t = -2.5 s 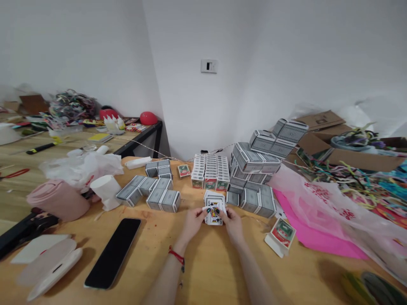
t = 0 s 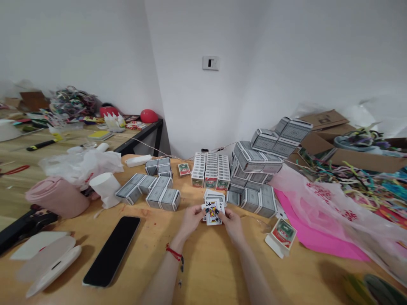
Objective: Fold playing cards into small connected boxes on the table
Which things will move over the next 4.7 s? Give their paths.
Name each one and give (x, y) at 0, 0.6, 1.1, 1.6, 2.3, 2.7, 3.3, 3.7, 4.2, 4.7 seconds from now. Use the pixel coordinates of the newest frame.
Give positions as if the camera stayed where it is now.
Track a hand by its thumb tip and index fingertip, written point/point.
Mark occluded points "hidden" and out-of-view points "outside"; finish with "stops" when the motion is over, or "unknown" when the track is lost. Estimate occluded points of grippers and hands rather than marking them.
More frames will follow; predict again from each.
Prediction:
king and queen playing cards: (214, 213) (217, 210) (217, 200) (216, 190) (215, 191) (215, 192) (213, 191) (218, 193) (222, 193) (222, 193)
right hand: (218, 211)/(215, 211) (221, 210)/(218, 209) (223, 202)/(219, 201) (223, 191)/(219, 190) (221, 193)/(218, 189) (221, 193)/(217, 188) (224, 192)/(220, 188) (222, 193)/(218, 191) (225, 193)/(222, 191) (223, 193)/(222, 190)

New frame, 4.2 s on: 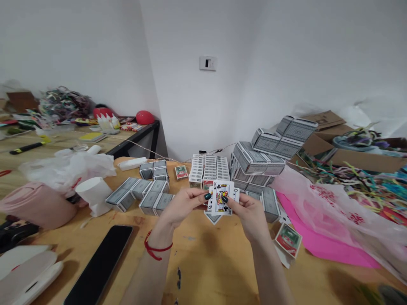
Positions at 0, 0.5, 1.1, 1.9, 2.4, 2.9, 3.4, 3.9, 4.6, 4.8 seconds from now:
king and queen playing cards: (223, 198) (223, 199) (221, 198) (220, 199) (219, 198) (225, 194) (227, 193) (222, 193) (229, 193) (226, 194)
left hand: (212, 197)/(218, 196) (221, 197)/(221, 197) (213, 194)/(212, 200) (211, 187)/(213, 195) (211, 188)/(206, 201) (217, 193)/(213, 202) (217, 200)/(217, 208) (213, 195)/(209, 206) (220, 203)/(223, 207) (218, 203)/(220, 207)
right hand: (226, 198)/(223, 196) (224, 199)/(222, 196) (223, 199)/(222, 197) (222, 199)/(220, 196) (220, 199)/(218, 195) (227, 196)/(226, 192) (230, 194)/(229, 191) (228, 195)/(221, 191) (226, 196)/(225, 200) (230, 196)/(227, 188)

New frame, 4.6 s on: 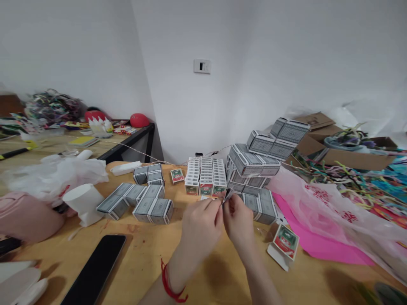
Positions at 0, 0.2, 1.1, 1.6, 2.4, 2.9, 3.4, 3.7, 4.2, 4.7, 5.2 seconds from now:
king and queen playing cards: (226, 197) (223, 198) (228, 200) (225, 202) (226, 206) (226, 207) (224, 206) (222, 204) (222, 203) (220, 200) (219, 198)
left hand: (217, 208)/(220, 211) (215, 207)/(217, 212) (224, 217)/(228, 222) (214, 215)/(217, 223) (215, 218)/(215, 229) (214, 218)/(216, 230) (212, 218)/(213, 228) (212, 211)/(212, 221) (214, 209)/(216, 215) (212, 206)/(212, 212) (212, 205)/(212, 209)
right hand: (223, 200)/(222, 204) (227, 200)/(223, 191) (227, 201)/(222, 195) (230, 201)/(225, 192) (231, 203)/(224, 200) (231, 202)/(226, 197) (230, 201)/(225, 198) (229, 204)/(221, 203) (231, 203)/(225, 201) (228, 204)/(222, 203) (226, 203)/(222, 203)

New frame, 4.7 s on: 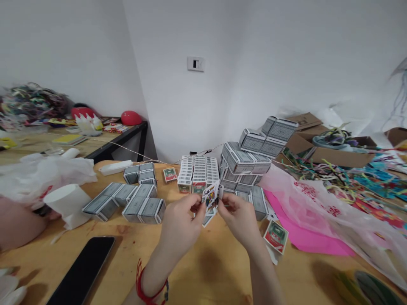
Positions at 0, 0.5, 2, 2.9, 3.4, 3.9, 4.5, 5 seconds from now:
king and queen playing cards: (212, 198) (210, 196) (199, 201) (207, 196) (210, 200) (214, 206) (214, 208) (213, 210)
left hand: (203, 204)/(203, 210) (203, 203)/(203, 207) (217, 206)/(213, 198) (198, 190)/(197, 181) (202, 191)/(200, 186) (206, 196)/(208, 192) (205, 198)/(208, 194) (203, 198)/(207, 197)
right hand: (219, 202)/(214, 201) (218, 201)/(214, 201) (206, 210)/(208, 213) (216, 196)/(217, 182) (223, 192)/(219, 184) (223, 194)/(223, 194) (220, 195)/(220, 195) (219, 199)/(219, 198)

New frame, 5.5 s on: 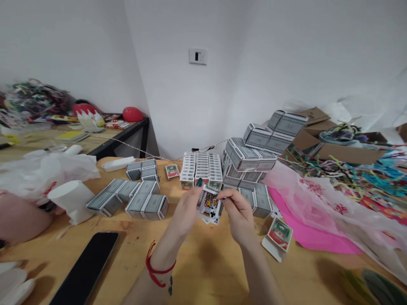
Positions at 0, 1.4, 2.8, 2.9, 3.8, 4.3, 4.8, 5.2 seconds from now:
king and queen playing cards: (211, 206) (208, 203) (211, 204) (211, 204) (207, 202) (207, 204) (199, 205) (203, 209)
left hand: (203, 186)/(211, 194) (206, 190)/(214, 190) (207, 199)/(215, 198) (204, 197)/(211, 196) (201, 195)/(201, 195) (198, 197)/(207, 194) (198, 189)/(200, 191) (197, 196)/(204, 193)
right hand: (223, 199)/(217, 202) (217, 198)/(214, 197) (221, 206)/(215, 201) (220, 206)/(213, 201) (219, 209)/(209, 202) (218, 202)/(214, 203) (211, 207)/(204, 200) (213, 206)/(206, 202)

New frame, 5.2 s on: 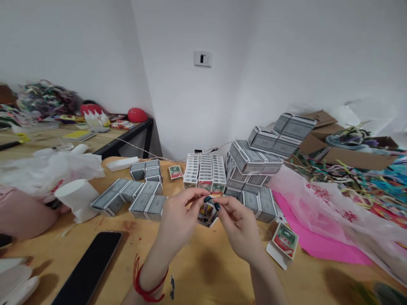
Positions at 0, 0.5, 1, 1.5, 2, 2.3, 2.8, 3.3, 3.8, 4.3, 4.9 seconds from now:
king and queen playing cards: (207, 212) (212, 196) (209, 202) (217, 206) (220, 206) (222, 209) (221, 212) (223, 211) (221, 212) (215, 213) (213, 204)
left hand: (202, 198)/(209, 196) (210, 200)/(206, 197) (203, 199)/(203, 201) (209, 199)/(213, 195) (210, 198)/(213, 193) (211, 202)/(214, 195) (209, 204)/(212, 199) (213, 202)/(215, 199) (208, 200)/(213, 200) (211, 199)/(218, 206) (218, 194)/(218, 192)
right hand: (218, 209)/(211, 205) (227, 195)/(228, 195) (220, 200)/(220, 198) (224, 198)/(222, 194) (230, 200)/(228, 197) (233, 201)/(232, 199) (231, 203)/(230, 200) (231, 200)/(231, 198) (230, 203)/(229, 201) (225, 201)/(221, 203) (219, 201)/(216, 204)

